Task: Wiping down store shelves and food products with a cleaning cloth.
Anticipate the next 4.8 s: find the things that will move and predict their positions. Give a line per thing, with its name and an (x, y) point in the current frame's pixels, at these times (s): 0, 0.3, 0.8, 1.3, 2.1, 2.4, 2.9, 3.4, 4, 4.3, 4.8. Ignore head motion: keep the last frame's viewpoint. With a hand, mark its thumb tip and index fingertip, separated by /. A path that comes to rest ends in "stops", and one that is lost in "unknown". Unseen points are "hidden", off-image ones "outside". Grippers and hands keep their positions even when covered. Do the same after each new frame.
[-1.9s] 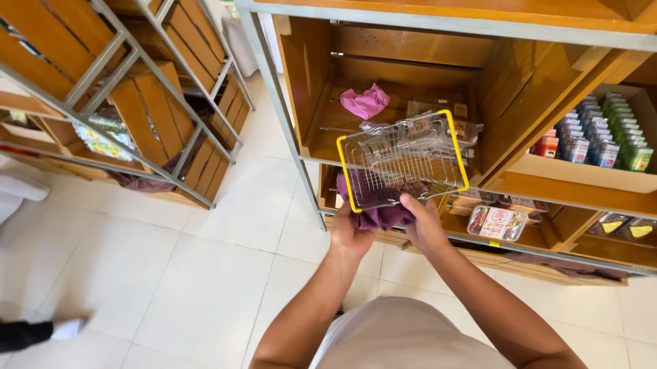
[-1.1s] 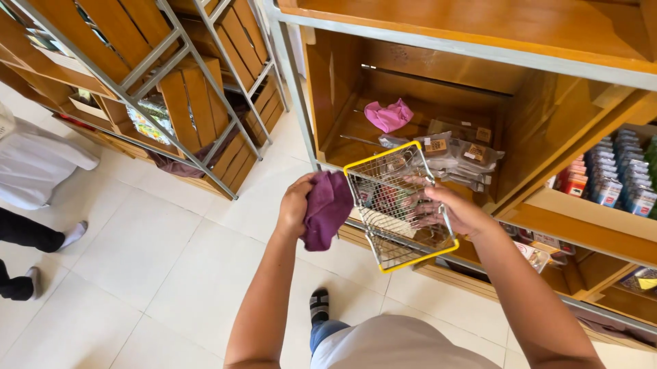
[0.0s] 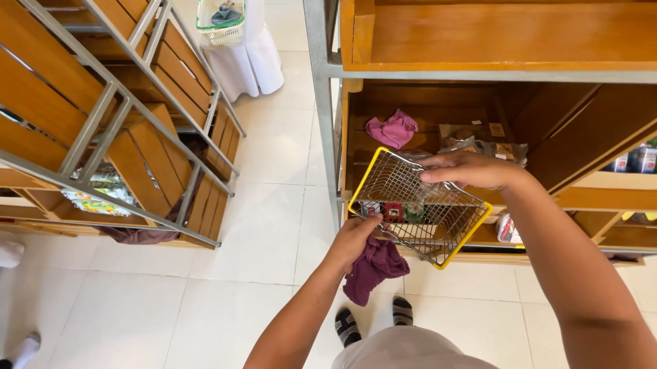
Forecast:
wire basket with yellow trim: (419, 208) (413, 200) (391, 183) (406, 162) (387, 98) (378, 101) (370, 101) (389, 108) stops
dark purple cloth: (374, 269) (384, 264) (398, 260) (406, 238) (387, 154) (379, 146) (372, 145) (370, 264) (389, 271) (381, 232) (351, 241)
pink cloth: (391, 128) (391, 128) (380, 120) (421, 102) (431, 158) (423, 150) (442, 159) (414, 230) (400, 211) (374, 180) (366, 173)
left hand: (378, 214)/(386, 229) (372, 214)/(386, 223) (366, 219)/(382, 218) (377, 193)/(390, 193) (369, 118)/(375, 121) (363, 115)/(369, 119) (350, 110)/(360, 120) (383, 216)/(381, 212) (391, 224)/(396, 224) (371, 190)/(372, 191) (398, 205)/(395, 183)
right hand: (423, 177)/(414, 169) (420, 144)/(406, 146) (373, 146)/(381, 145) (450, 104)/(447, 93) (442, 136)/(437, 123) (439, 134)/(437, 119) (462, 152)/(459, 131) (434, 230)/(430, 211) (419, 221)/(419, 200) (401, 194)/(397, 180) (416, 201)/(408, 192)

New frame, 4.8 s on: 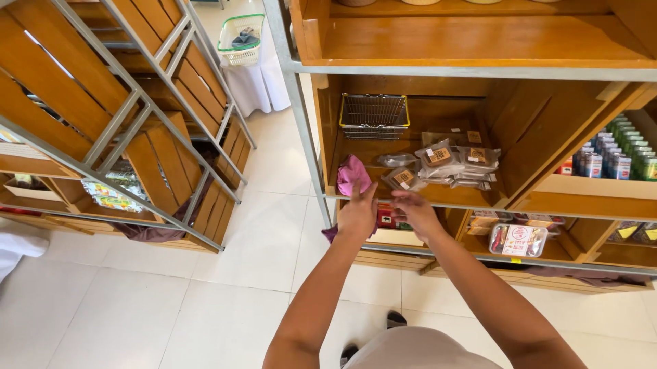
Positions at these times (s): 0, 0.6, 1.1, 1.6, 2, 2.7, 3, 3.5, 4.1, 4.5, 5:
dark purple cloth: (332, 234) (322, 224) (367, 233) (365, 227) (365, 258) (379, 240) (361, 216) (382, 218) (381, 224) (359, 218) (375, 263)
clear snack packet with brown label: (403, 179) (403, 179) (403, 179) (403, 179) (403, 179) (403, 179) (403, 179) (403, 179) (426, 213) (416, 239) (402, 267)
left hand: (376, 202)/(374, 183) (353, 192)/(356, 184) (347, 189)/(357, 191) (355, 234)/(367, 227) (354, 249)/(361, 240) (380, 229)/(371, 217) (364, 201)/(360, 206) (392, 212)/(380, 178) (380, 218)/(385, 212) (356, 218)/(359, 205) (367, 248)/(387, 249)
right hand: (397, 203)/(391, 195) (408, 187)/(415, 193) (369, 223)/(366, 216) (374, 243)/(368, 243) (383, 245)/(370, 242) (397, 225)/(381, 225) (412, 207)/(405, 208) (419, 192)/(414, 195) (444, 214)/(426, 205) (429, 232)/(416, 227) (412, 258)/(402, 249)

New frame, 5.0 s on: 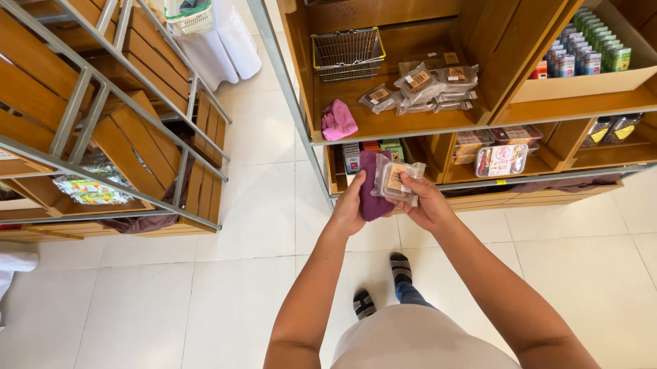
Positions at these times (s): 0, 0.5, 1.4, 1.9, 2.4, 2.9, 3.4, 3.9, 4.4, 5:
dark purple cloth: (372, 187) (380, 173) (436, 120) (414, 125) (440, 127) (389, 108) (340, 105) (368, 64) (374, 65) (336, 46)
clear snack packet with brown label: (398, 180) (407, 180) (432, 154) (447, 123) (446, 160) (416, 131) (380, 80) (387, 44) (373, 42) (358, 73)
left hand: (362, 172)/(381, 171) (373, 198)/(375, 167) (420, 146)/(434, 119) (417, 133)/(404, 111) (429, 132)/(442, 118) (381, 118)/(385, 94) (335, 111)/(332, 89) (362, 69)/(359, 52) (364, 73)/(366, 61) (330, 47)/(321, 34)
right hand: (407, 173)/(396, 168) (414, 177)/(411, 165) (443, 129)/(430, 127) (456, 117)/(449, 116) (452, 146)/(440, 137) (425, 134)/(414, 125) (384, 77)/(383, 79) (392, 28)/(396, 25) (380, 25)/(381, 21) (366, 57)/(368, 51)

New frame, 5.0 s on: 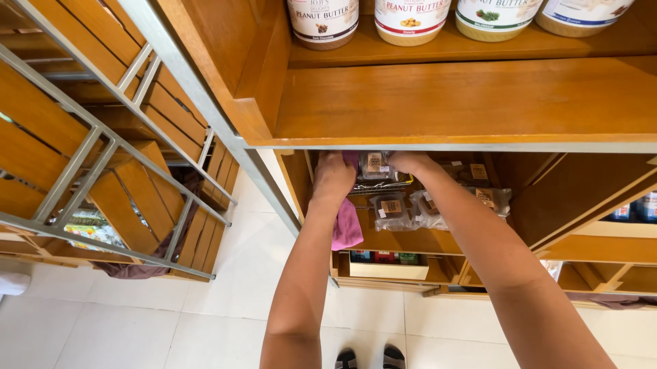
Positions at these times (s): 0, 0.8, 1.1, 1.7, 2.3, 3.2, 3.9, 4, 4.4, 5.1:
wire basket with yellow trim: (372, 172) (372, 186) (377, 182) (374, 176) stops
dark purple cloth: (351, 160) (357, 171) (359, 177) (360, 277) (345, 276) (414, 292) (484, 272) (518, 295) (519, 293) (536, 333)
clear snack packet with brown label: (376, 165) (375, 179) (382, 175) (389, 173) stops
clear snack packet with brown label: (391, 210) (391, 210) (391, 210) (389, 214) (389, 224) (425, 295) (474, 297) (475, 304) (485, 310) (471, 265)
left hand: (344, 162)/(336, 144) (356, 166)/(352, 157) (354, 177)/(347, 149) (357, 281)/(360, 261) (341, 280)/(350, 266) (395, 313)/(416, 292) (455, 290)/(483, 271) (484, 301)/(518, 288) (486, 303)/(514, 285) (505, 355)/(534, 337)
right hand: (386, 157)/(389, 149) (372, 140)/(373, 130) (390, 136)/(380, 128) (383, 216)/(407, 206) (381, 236)/(412, 223) (430, 296)/(427, 290) (479, 301)/(470, 286) (480, 307)/(471, 294) (492, 311)/(476, 294) (497, 271)/(477, 268)

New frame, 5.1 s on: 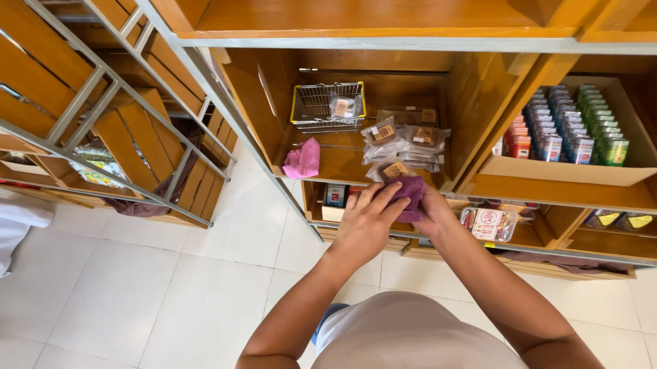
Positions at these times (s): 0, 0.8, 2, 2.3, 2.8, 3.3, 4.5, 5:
dark purple cloth: (407, 197) (294, 193) (275, 124) (280, 112) (299, 96) (309, 112) (306, 114) (294, 110)
clear snack packet with brown label: (391, 173) (306, 166) (319, 105) (322, 103) (331, 114) (339, 117) (326, 121) (334, 125)
left hand: (383, 216)/(403, 198) (289, 192)/(295, 174) (272, 131)/(269, 108) (278, 118)/(272, 93) (292, 107)/(294, 87) (305, 120)/(304, 102) (300, 122)/(300, 105) (287, 124)/(288, 100)
right hand: (411, 178)/(397, 178) (320, 172)/(327, 162) (329, 102)/(334, 95) (330, 101)/(333, 90) (342, 117)/(339, 111) (349, 101)/(346, 93) (333, 128)/(323, 108) (332, 117)/(321, 100)

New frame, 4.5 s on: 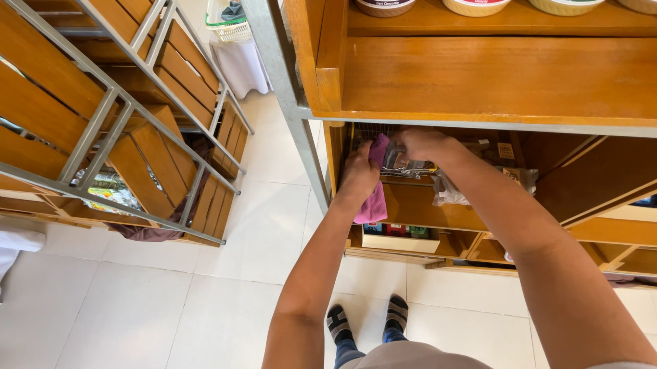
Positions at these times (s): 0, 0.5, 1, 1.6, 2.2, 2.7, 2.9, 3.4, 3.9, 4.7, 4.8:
dark purple cloth: (378, 152) (383, 159) (384, 223) (390, 232) (406, 234) (400, 248) (400, 253) (434, 249) (393, 235) (385, 245) (391, 250)
clear snack packet with brown label: (461, 188) (461, 188) (461, 188) (473, 184) (465, 233) (461, 254) (455, 260) (439, 268) (450, 257) (424, 242) (425, 239)
left hand: (371, 162)/(370, 140) (375, 175)/(375, 146) (379, 218)/(388, 207) (389, 228)/(394, 217) (406, 231)/(400, 212) (404, 242)/(401, 224) (401, 251)/(403, 227) (410, 248)/(434, 242) (390, 235)/(393, 209) (383, 248)/(380, 224) (389, 252)/(386, 230)
right hand: (403, 165)/(390, 141) (404, 154)/(389, 133) (493, 198)/(500, 194) (475, 201)/(472, 200) (482, 238)/(479, 236) (458, 247)/(447, 228) (451, 251)/(442, 234) (434, 264)/(427, 240) (449, 250)/(439, 232) (428, 243)/(421, 220) (428, 240)/(424, 216)

